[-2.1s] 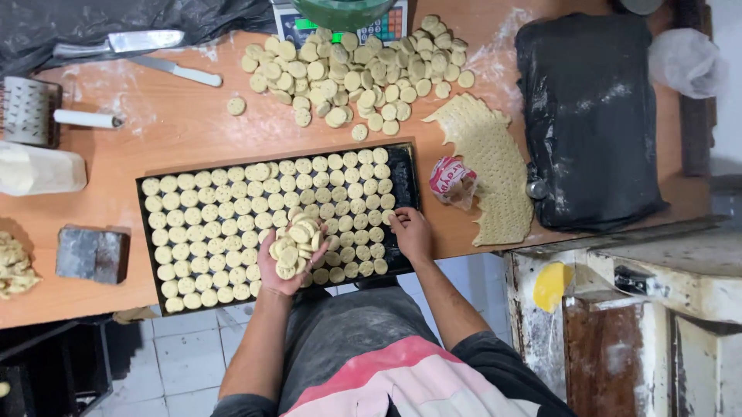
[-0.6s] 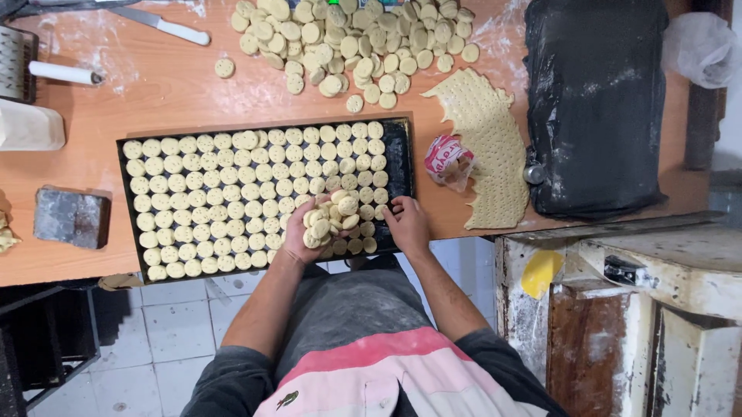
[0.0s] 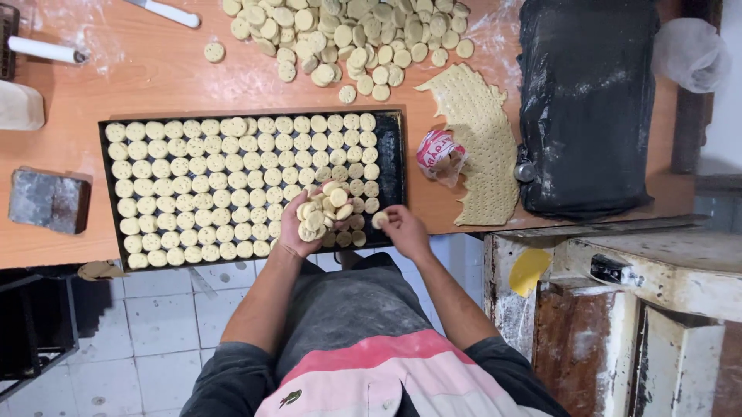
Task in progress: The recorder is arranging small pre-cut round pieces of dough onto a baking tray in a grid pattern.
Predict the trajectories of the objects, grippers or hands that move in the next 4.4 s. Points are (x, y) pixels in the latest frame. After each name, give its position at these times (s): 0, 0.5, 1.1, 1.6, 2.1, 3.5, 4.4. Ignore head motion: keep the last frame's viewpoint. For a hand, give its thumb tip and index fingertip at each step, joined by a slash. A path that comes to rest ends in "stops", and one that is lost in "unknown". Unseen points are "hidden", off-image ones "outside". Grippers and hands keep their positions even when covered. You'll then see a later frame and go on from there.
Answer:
handful of dough rounds: (323, 212) (327, 229) (333, 252) (323, 253) (338, 244) (332, 186) (330, 188)
round dough piece: hidden hidden (365, 227) (382, 243) (378, 237) stops
round dough piece: hidden hidden hidden hidden (363, 218) (387, 114) (387, 114)
round dough piece: hidden hidden hidden hidden hidden (383, 161) (390, 132)
left hand: (308, 185)/(330, 180) (314, 200)/(334, 198) (319, 220)/(333, 239) (314, 221)/(337, 220) (335, 213)/(356, 220) (322, 154)/(352, 156) (320, 160)/(350, 158)
right hand: (382, 225)/(386, 213) (375, 225)/(384, 216) (364, 233)/(373, 221) (387, 246)/(390, 238) (368, 223)/(369, 204) (386, 164)/(389, 151) (395, 141)/(388, 132)

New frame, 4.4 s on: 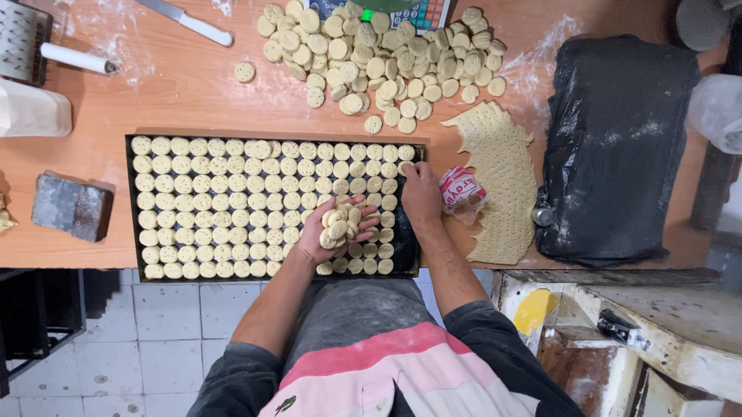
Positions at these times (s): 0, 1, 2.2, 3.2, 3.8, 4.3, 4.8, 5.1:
handful of dough rounds: (340, 225) (345, 230) (349, 235) (341, 240) (340, 240) (348, 248) (343, 237) (347, 243)
left hand: (332, 196)/(362, 195) (338, 199)/(368, 200) (341, 208)/(363, 207) (335, 214)/(356, 208) (333, 216)/(355, 209) (345, 220)/(368, 222) (343, 218)/(363, 210) (349, 223)/(372, 224)
right hand: (409, 178)/(403, 168) (407, 188)/(413, 175) (410, 211)/(415, 202) (404, 228)/(412, 215) (397, 226)/(407, 213) (355, 244)/(359, 229) (406, 233)/(406, 224) (398, 234)/(400, 221)

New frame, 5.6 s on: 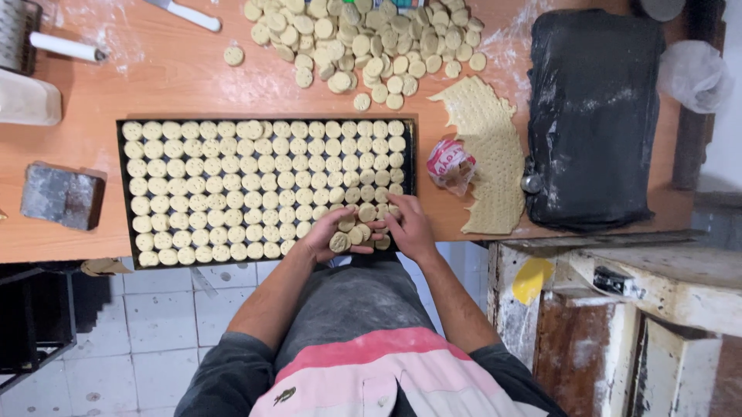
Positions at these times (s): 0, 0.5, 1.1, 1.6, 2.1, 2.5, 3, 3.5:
handful of dough rounds: (351, 231) (351, 239) (363, 252) (359, 248) (349, 256) (318, 197) (268, 127) (244, 56)
round dough piece: hidden hidden hidden (388, 248) (407, 244) (413, 241) stops
left hand: (351, 206)/(374, 211) (354, 230)/(371, 218) (364, 241)/(375, 229) (359, 232)/(370, 223) (349, 239)/(357, 231) (341, 208)/(326, 192) (268, 134)/(258, 121) (240, 116)/(233, 105)
right hand: (386, 217)/(386, 198) (400, 239)/(405, 225) (408, 237)/(410, 229) (385, 262)/(392, 247) (409, 252)/(414, 246) (408, 251)/(423, 238) (414, 226)/(430, 228) (429, 191)/(436, 199)

